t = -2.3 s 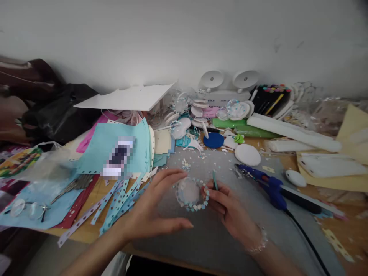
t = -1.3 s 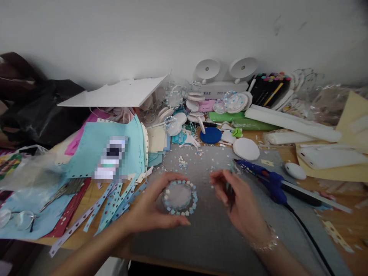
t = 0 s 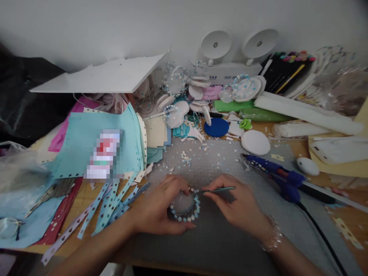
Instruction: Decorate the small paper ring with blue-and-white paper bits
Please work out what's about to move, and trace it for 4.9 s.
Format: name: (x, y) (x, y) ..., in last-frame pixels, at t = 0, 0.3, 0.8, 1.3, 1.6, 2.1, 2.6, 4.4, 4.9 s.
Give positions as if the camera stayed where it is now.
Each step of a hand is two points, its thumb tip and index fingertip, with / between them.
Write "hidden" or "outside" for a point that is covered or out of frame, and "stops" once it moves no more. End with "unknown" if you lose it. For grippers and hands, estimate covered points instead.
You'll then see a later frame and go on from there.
small ring with blue-and-white paper bits: (185, 205) (187, 209) (189, 216) stops
teal tweezers: (220, 189) (222, 187) (225, 194) (217, 192) (217, 192) (217, 190) (216, 190) (163, 217) (166, 216)
tiny white paper bit: hidden hidden (191, 188) (188, 194) (188, 196) (188, 199) (189, 198) (175, 178) (178, 181)
left hand: (192, 229)/(189, 197) (193, 235)/(193, 200) (186, 196)/(191, 191) (188, 200)/(191, 198) (186, 200)/(190, 199) (188, 200)/(191, 203) (189, 201)/(191, 203) (175, 189)/(173, 207) (178, 191)/(174, 209)
right hand: (208, 191)/(208, 194) (210, 187)/(212, 189) (212, 198)/(223, 198) (209, 196)/(221, 191) (209, 197)/(221, 192) (211, 192)/(220, 189) (208, 191)/(217, 188) (248, 220)/(241, 217) (275, 189)/(284, 184)

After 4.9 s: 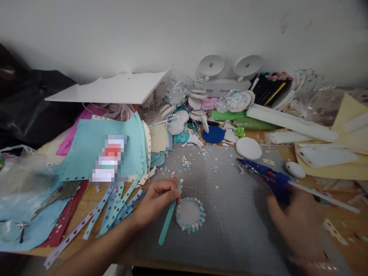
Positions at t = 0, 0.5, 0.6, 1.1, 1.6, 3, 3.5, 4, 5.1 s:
teal tweezers: (170, 213) (171, 214) (171, 214) (172, 223) (173, 223) (173, 222) (171, 213) (172, 213) (241, 176)
blue hot glue gun: (270, 178) (281, 154) (267, 156) (232, 180) (228, 182) (242, 179) (276, 183) (273, 185) (273, 185)
tiny white paper bit: (181, 181) (182, 182) (183, 183) (189, 192) (189, 193) (187, 192) (181, 183) (178, 180) (210, 182)
left hand: (181, 190)/(177, 207) (182, 191)/(177, 209) (184, 192)/(177, 210) (187, 202)/(174, 216) (187, 203)/(174, 216) (186, 203)/(175, 215) (182, 192)/(177, 207) (179, 190)/(179, 206) (195, 241)/(201, 193)
right hand: (268, 190)/(276, 186) (257, 162)/(278, 160) (246, 166)/(263, 166) (226, 187)/(233, 187) (225, 190)/(233, 193) (231, 181)/(242, 174) (266, 190)/(272, 192) (285, 248)/(281, 245) (225, 178)/(228, 178)

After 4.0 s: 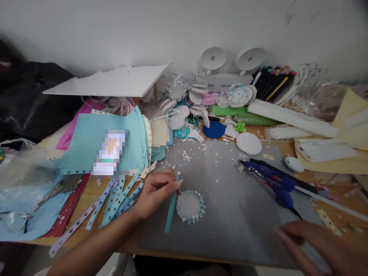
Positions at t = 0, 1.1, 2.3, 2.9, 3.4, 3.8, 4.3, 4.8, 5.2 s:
teal tweezers: (173, 204) (241, 168) (220, 176) (217, 177) (215, 177) (213, 178) (212, 178) (214, 175) (242, 164)
tiny white paper bit: (179, 173) (210, 175) (198, 189) (197, 190) (198, 191) (200, 190) (200, 194) stops
left hand: (180, 182)/(180, 197) (195, 231)/(201, 185) (198, 225)/(198, 195) (198, 226)/(198, 195) (197, 226)/(199, 196) (197, 224)/(200, 196) (196, 224)/(201, 194) (196, 226)/(200, 194) (197, 231)/(200, 193)
right hand: (281, 237)/(278, 234) (225, 171)/(228, 171) (210, 180)/(214, 182) (207, 181)/(211, 182) (208, 180)/(211, 183) (208, 177)/(211, 181) (208, 178)/(210, 182) (211, 173)/(212, 178) (225, 169)/(231, 163)

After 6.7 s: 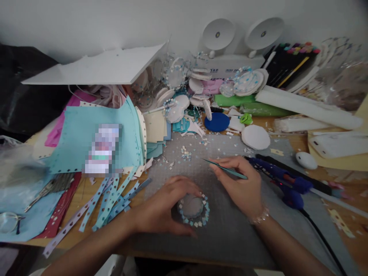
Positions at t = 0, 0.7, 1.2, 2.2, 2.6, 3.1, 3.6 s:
teal tweezers: (226, 169) (222, 190) (219, 193) (222, 187) stops
left hand: (197, 238)/(204, 199) (184, 187)/(187, 183) (185, 184)/(188, 185) (185, 187)/(189, 186) (187, 186)/(190, 187) (186, 189)/(191, 188) (185, 190)/(188, 190)
right hand: (214, 166)/(220, 170) (212, 189)/(220, 192) (211, 196)/(218, 200) (213, 191)/(224, 189) stops

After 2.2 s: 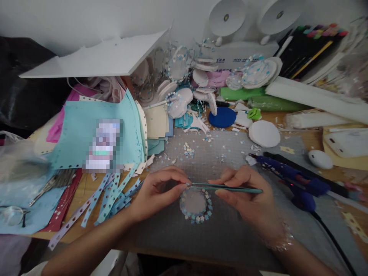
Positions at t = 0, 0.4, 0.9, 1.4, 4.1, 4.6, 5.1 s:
teal tweezers: (227, 188) (226, 188) (226, 188) (225, 187) hidden (185, 230) (168, 205)
tiny blue paper bit: (189, 184) (190, 183) (192, 187) (190, 186) hidden (180, 181) (179, 168)
left hand: (187, 186)/(191, 185) (189, 186)/(192, 186) (188, 188)/(193, 187) (187, 189)/(190, 189) (181, 205)/(190, 204) (188, 203)/(178, 219) (178, 182)/(175, 202)

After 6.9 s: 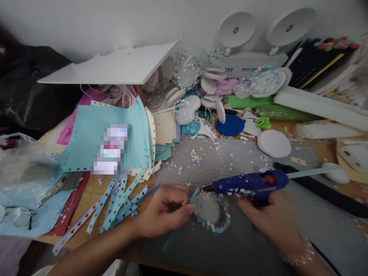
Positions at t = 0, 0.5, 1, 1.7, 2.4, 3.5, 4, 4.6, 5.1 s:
small ring with blue-and-white paper bits: (211, 212) (211, 212) (211, 212) (211, 212) (211, 212) (211, 212) (211, 212) (208, 214) (202, 207)
teal tweezers: (181, 219) (182, 219) (182, 218) (182, 219) (181, 217) (181, 217) (201, 210) (274, 180) (253, 189)
blue hot glue gun: (251, 185) (252, 185) (253, 186) (252, 186) (275, 173) (317, 195) stops
tiny blue paper bit: (198, 189) (199, 189) (199, 189) (198, 190) (196, 186) (189, 179) (211, 184) (236, 190) (218, 202)
left hand: (195, 205)/(174, 220) (195, 206)/(174, 220) (195, 205)/(174, 219) (196, 205)/(174, 218) (195, 200)/(177, 217) (190, 194)/(191, 214) (188, 187)/(186, 208) (218, 237)/(215, 199) (206, 233)/(204, 195)
right hand: (237, 193)/(248, 210) (238, 193)/(250, 211) (239, 192)/(250, 208) (239, 193)/(250, 209) (252, 176)/(262, 178) (279, 246)/(275, 235) (204, 208)/(194, 210) (254, 182)/(254, 182) (249, 189)/(250, 192)

